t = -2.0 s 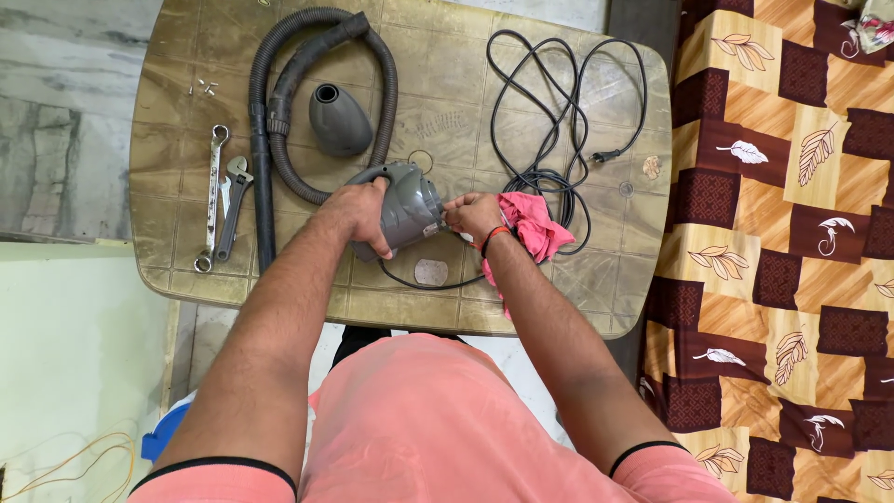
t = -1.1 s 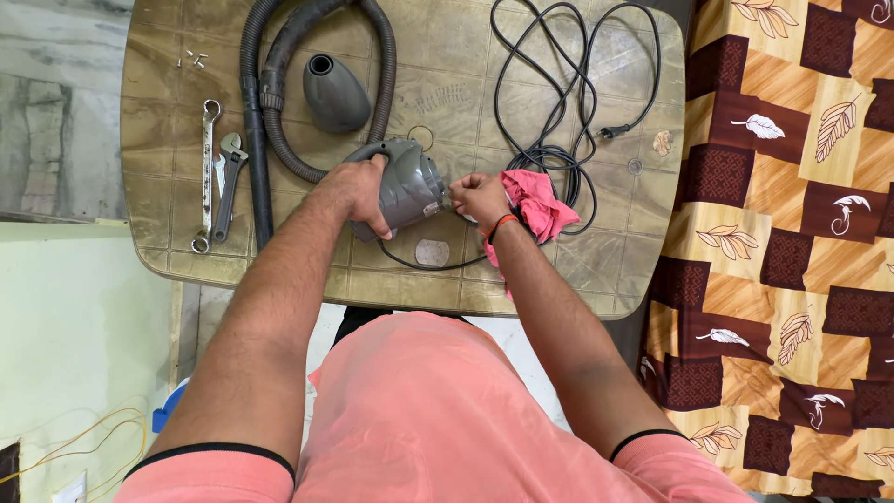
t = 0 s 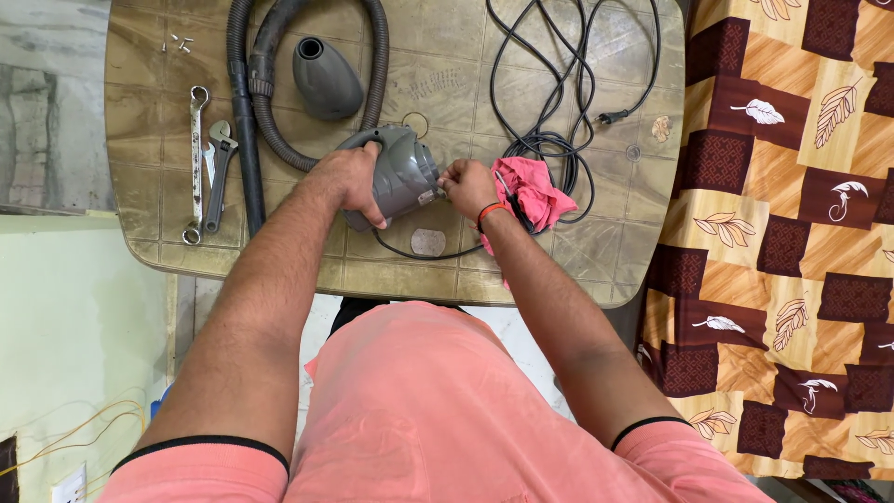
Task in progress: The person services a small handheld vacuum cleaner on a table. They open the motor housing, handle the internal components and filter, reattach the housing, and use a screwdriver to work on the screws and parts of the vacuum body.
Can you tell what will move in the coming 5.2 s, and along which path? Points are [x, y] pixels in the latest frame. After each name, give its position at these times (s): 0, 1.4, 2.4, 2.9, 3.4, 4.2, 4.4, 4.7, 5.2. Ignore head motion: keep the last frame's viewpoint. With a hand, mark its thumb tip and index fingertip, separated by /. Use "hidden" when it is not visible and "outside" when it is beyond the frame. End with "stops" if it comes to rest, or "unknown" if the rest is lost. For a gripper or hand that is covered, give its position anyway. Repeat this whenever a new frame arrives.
gray vacuum motor body: [393, 173] [393, 181] [402, 184] [406, 193] [417, 199] [422, 196] [424, 195] [433, 194] [424, 185]
left hand: [377, 230]/[368, 155] [382, 235]/[370, 163] [394, 236]/[380, 175] [388, 118]/[382, 141] [392, 126]/[390, 152] [392, 124]/[391, 155] [384, 126]/[376, 149] [325, 166]/[319, 168] [442, 239]/[414, 173]
right hand: [436, 177]/[439, 178] [423, 147]/[415, 164] [402, 149]/[444, 152] [413, 152]/[453, 150] [425, 160]/[462, 159] [433, 157]/[467, 158] [437, 158]/[470, 157] [444, 155]/[478, 156] [433, 153]/[466, 159]

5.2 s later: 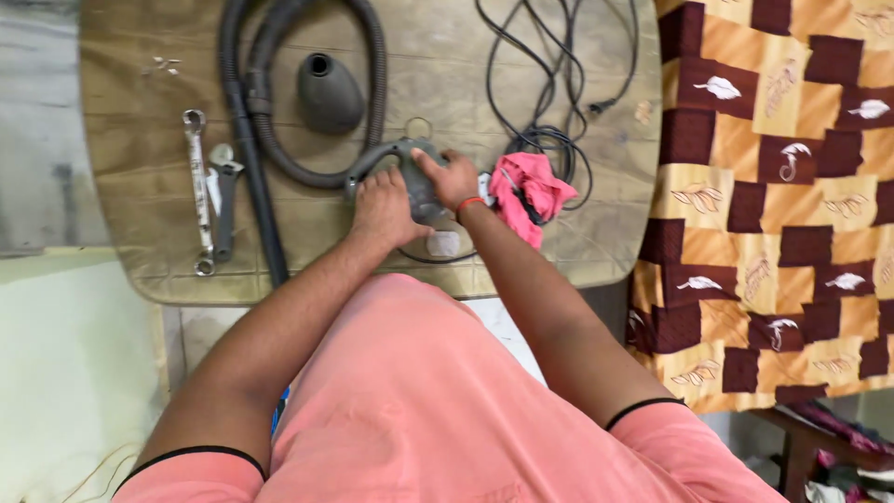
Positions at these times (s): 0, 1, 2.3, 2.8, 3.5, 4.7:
gray vacuum motor body: [405, 182] [385, 168] [383, 154] [392, 158] [405, 169] [407, 167]
black screwdriver handle: [528, 208] [511, 190] [478, 197] [439, 177] [401, 167] [402, 154]
metal screwdriver shaft: [497, 173] [496, 169] [471, 148] [442, 126] [395, 109] [411, 97]
left hand: [429, 233]/[393, 170] [404, 215]/[361, 149] [403, 203]/[358, 143] [427, 206]/[382, 146] [435, 167]/[411, 150] [438, 162]/[410, 157]
right hand: [411, 149]/[442, 151] [487, 182]/[501, 170] [454, 142]/[444, 150] [436, 117]/[427, 127] [409, 93]/[401, 111] [422, 73]/[411, 88]

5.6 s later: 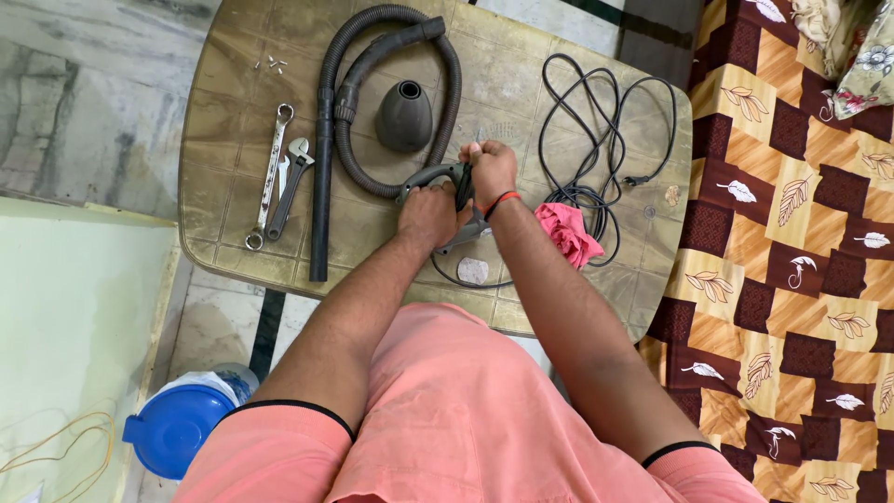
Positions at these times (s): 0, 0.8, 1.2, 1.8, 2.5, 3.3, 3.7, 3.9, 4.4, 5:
metal screwdriver shaft: [476, 142] [487, 137] [480, 137] [483, 131] [484, 130] [487, 126] [515, 101] [509, 112] [508, 152] [495, 140]
right hand: [470, 136]/[462, 143] [482, 130]/[471, 137] [470, 139]/[456, 147] [476, 134]/[464, 143] [476, 131]/[464, 139] [479, 125]/[465, 131] [510, 99]/[498, 102] [506, 117]/[498, 113] [514, 146]/[520, 130] [497, 126]/[497, 108]

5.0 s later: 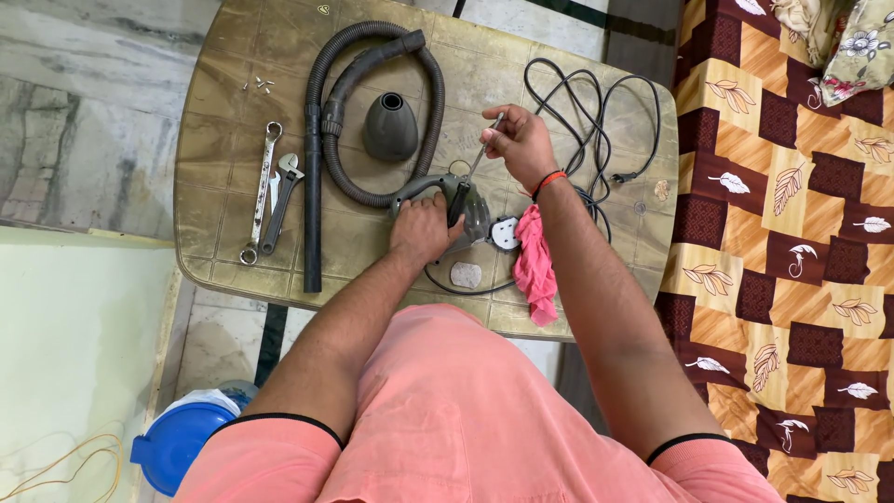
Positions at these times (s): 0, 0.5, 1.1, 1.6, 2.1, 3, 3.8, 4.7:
metal screwdriver shaft: [485, 147] [477, 151] [472, 155] [470, 159] [471, 170] [457, 184] hidden hidden
right hand: [485, 132]/[485, 116] [473, 142]/[473, 124] [468, 148]/[473, 145] [466, 152]/[471, 152] [460, 170]/[461, 170] [454, 185]/[452, 186] [453, 176]/[461, 175] [456, 182]/[473, 181]

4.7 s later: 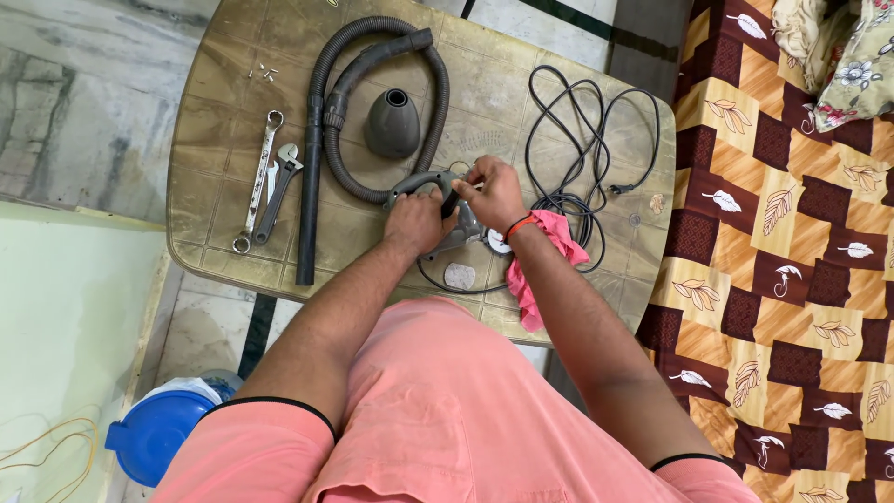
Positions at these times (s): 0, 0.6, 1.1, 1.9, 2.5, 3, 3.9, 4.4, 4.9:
gray vacuum motor body: [436, 212] [435, 213] [433, 213] [426, 210] [416, 208] [414, 204] [408, 201] stops
black screwdriver handle: [450, 203] [450, 200] [449, 202] [518, 201] [504, 230] [485, 210] [469, 211] [461, 212] hidden
left hand: [461, 211]/[435, 197] [459, 211]/[435, 202] [455, 215]/[432, 207] [442, 201]/[413, 201] [441, 233]/[400, 189] [443, 232]/[396, 189] [437, 231]/[390, 190] stops
right hand: [455, 184]/[473, 184] [456, 175]/[467, 178] [454, 181]/[464, 182] [544, 160]/[527, 164] [494, 237]/[500, 222] [486, 217]/[484, 201] [474, 217]/[466, 202] [460, 221]/[461, 200] [471, 224]/[456, 211]

